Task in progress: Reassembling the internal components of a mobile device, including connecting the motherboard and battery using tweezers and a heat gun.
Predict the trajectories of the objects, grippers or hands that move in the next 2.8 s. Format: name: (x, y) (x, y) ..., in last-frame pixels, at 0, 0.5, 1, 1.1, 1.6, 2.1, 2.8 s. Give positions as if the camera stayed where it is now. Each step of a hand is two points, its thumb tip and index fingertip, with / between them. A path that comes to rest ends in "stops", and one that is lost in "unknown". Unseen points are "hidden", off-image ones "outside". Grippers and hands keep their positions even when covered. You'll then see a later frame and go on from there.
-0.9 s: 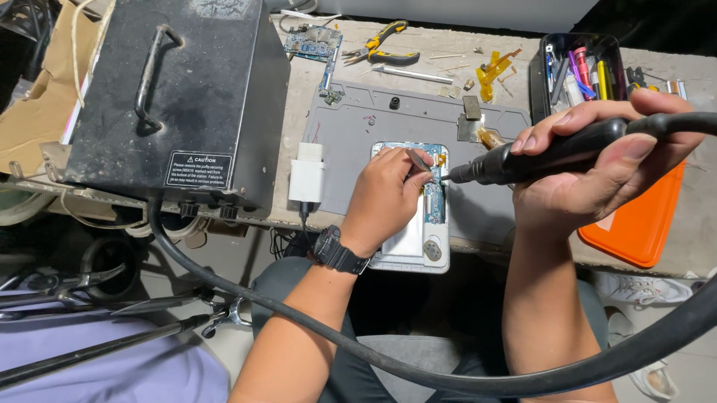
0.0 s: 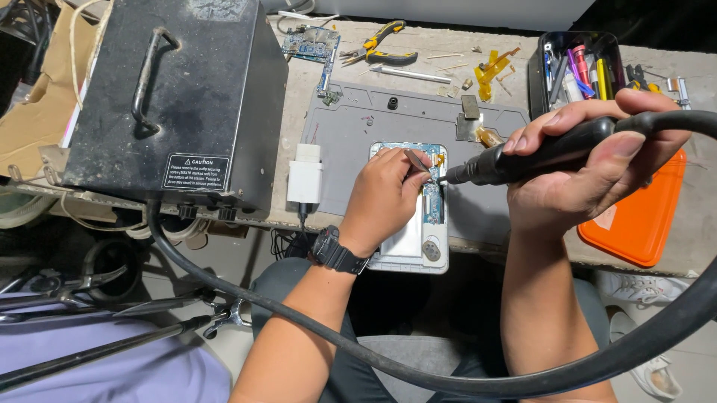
black hot air gun with hose: (551, 152) (553, 152) (552, 152) (553, 151) (552, 151) (566, 159) (557, 153)
right hand: (636, 134)/(622, 102) (638, 135)/(624, 103) (635, 133)/(621, 101) (635, 133)/(621, 102) (636, 134)/(622, 102) (670, 143)/(652, 111) (648, 134)/(632, 102)

